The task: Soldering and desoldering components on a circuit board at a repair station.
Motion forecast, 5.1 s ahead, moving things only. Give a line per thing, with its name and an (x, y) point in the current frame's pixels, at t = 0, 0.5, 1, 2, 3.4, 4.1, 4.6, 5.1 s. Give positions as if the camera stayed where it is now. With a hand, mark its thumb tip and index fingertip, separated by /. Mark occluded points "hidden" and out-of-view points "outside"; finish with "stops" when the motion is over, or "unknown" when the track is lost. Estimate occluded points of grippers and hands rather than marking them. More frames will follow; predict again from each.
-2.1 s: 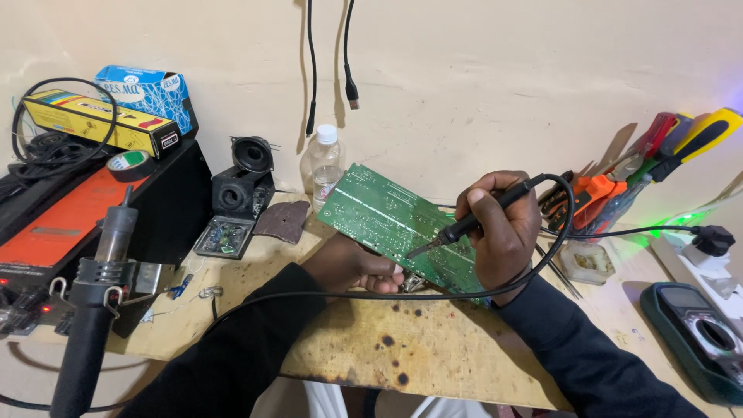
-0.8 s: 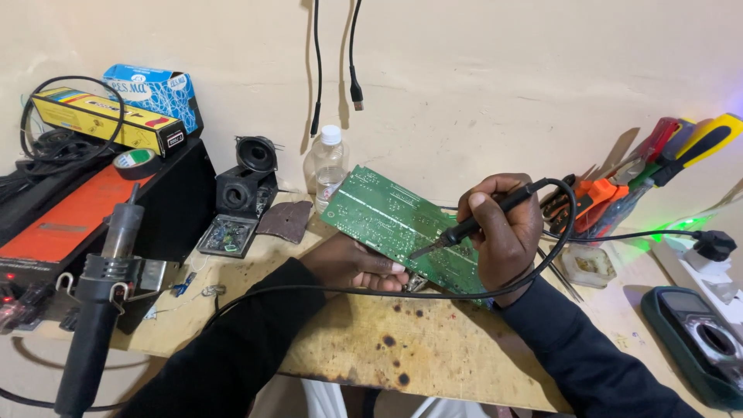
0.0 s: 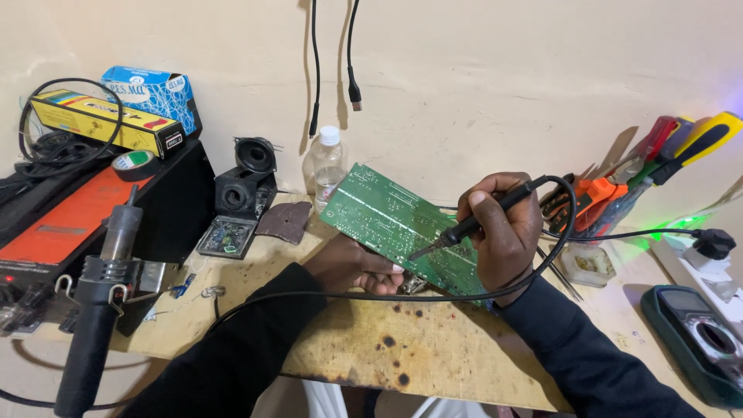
left hand: (399, 270)/(397, 266) (399, 271)/(398, 267) (400, 269)/(399, 266) (397, 269)/(396, 267) (398, 264)/(398, 253) stops

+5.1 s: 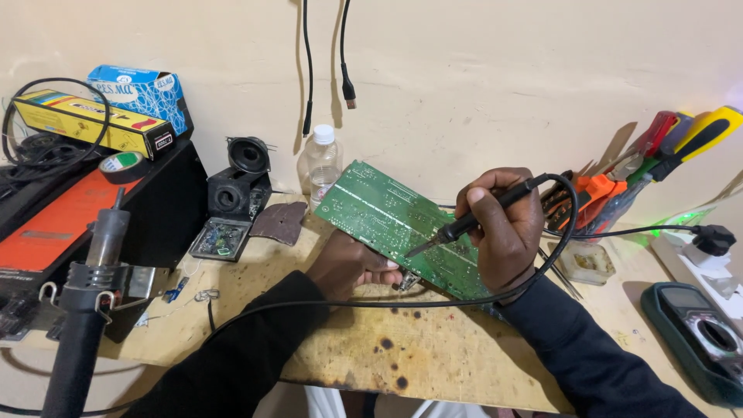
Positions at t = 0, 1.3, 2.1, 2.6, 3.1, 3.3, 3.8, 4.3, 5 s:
black soldering iron: (469, 219) (463, 227) (459, 225) (458, 223) (461, 221) (460, 222) (458, 230) (467, 218) (467, 219)
right hand: (479, 190)/(479, 183) (470, 201)/(469, 195) (455, 206)/(455, 199) (452, 205)/(452, 197) (454, 200)/(455, 192) (452, 201)/(454, 194) (451, 210)/(449, 203) (475, 190)/(478, 184) (473, 191)/(476, 185)

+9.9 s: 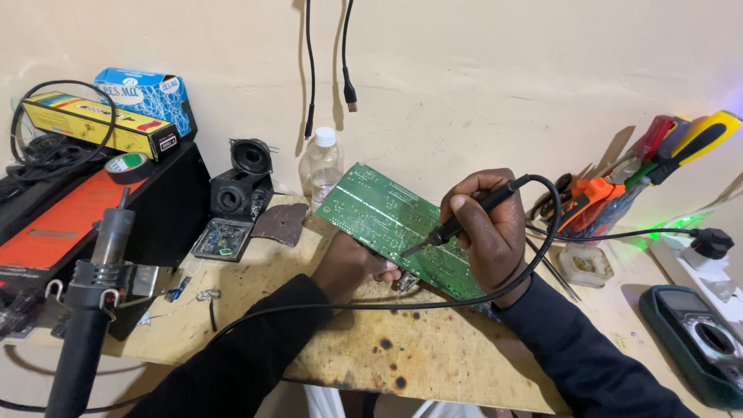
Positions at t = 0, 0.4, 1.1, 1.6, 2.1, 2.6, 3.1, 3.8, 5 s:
green circuit board: (412, 237) (412, 237) (413, 237) (413, 238) (414, 238) (413, 238) (412, 239) (415, 239) (425, 252)
black soldering iron: (459, 221) (459, 220) (460, 221) (463, 222) (467, 220) (462, 223) (460, 223) (478, 212) (385, 165)
left hand: (396, 262)/(393, 247) (397, 263)/(395, 252) (396, 263)/(393, 254) (396, 262)/(394, 249) (393, 262)/(394, 250) (392, 264)/(392, 253) (395, 264)/(393, 252) (391, 271)/(389, 256) (409, 274)/(406, 255)
right hand: (460, 197)/(461, 188) (461, 197)/(462, 187) (460, 198)/(462, 188) (470, 195)/(473, 185) (473, 192)/(477, 184) (462, 201)/(465, 193) (458, 203)/(462, 194) (481, 187)/(486, 180) (381, 170)/(380, 156)

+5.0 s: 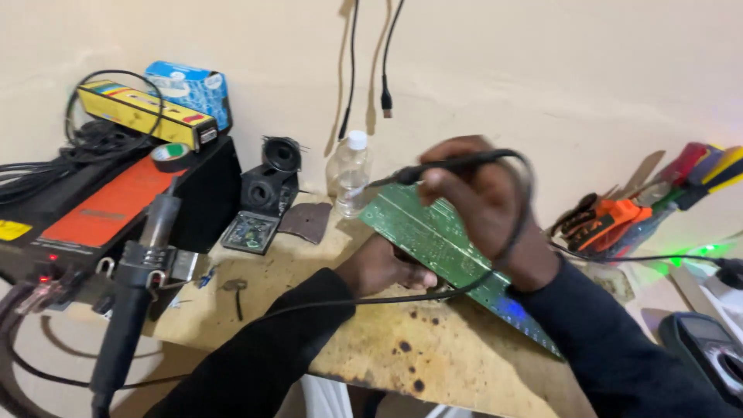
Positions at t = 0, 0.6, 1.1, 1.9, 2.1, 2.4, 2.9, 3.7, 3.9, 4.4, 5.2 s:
green circuit board: (453, 258) (463, 249) (460, 245) (444, 245) (445, 246) (442, 246) (438, 250) (437, 247) (439, 248) stops
black soldering iron: (432, 171) (261, 188) (243, 220) stops
left hand: (436, 278)/(432, 260) (404, 267)/(400, 251) (415, 270)/(410, 253) (411, 260)/(404, 254) (411, 258)/(402, 253) (404, 262)/(394, 248) (345, 214)/(354, 207) (359, 191)/(360, 205) (359, 195)/(359, 205) (357, 206)/(358, 209) (373, 188)/(343, 170)
right hand: (427, 176)/(426, 162) (253, 193)/(249, 181) (316, 204)/(290, 184) (487, 198)/(473, 194) (489, 199)/(475, 197) (496, 200)/(482, 196) (504, 201)/(486, 199) (485, 211)/(473, 209) (480, 215)/(468, 213) (477, 220)/(464, 220) (469, 222)/(458, 219)

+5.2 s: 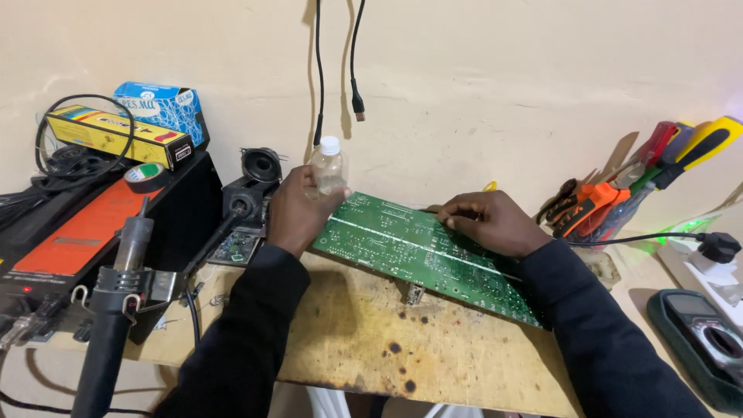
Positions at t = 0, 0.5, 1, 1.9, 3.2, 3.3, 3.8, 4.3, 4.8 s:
green circuit board: (423, 252) (421, 253) (424, 253) (423, 251) (412, 219) stops
clear plastic bottle with white cap: (326, 176) (301, 172) (299, 177) (299, 166) stops
left hand: (349, 193)/(319, 177) (320, 184)/(298, 173) (316, 193)/(284, 180) (328, 209)/(333, 206) (302, 185)/(307, 172) stops
right hand: (449, 220)/(438, 217) (448, 224)/(436, 217) (448, 224)/(434, 215) (474, 202)/(458, 199) (501, 176)/(500, 184) stops

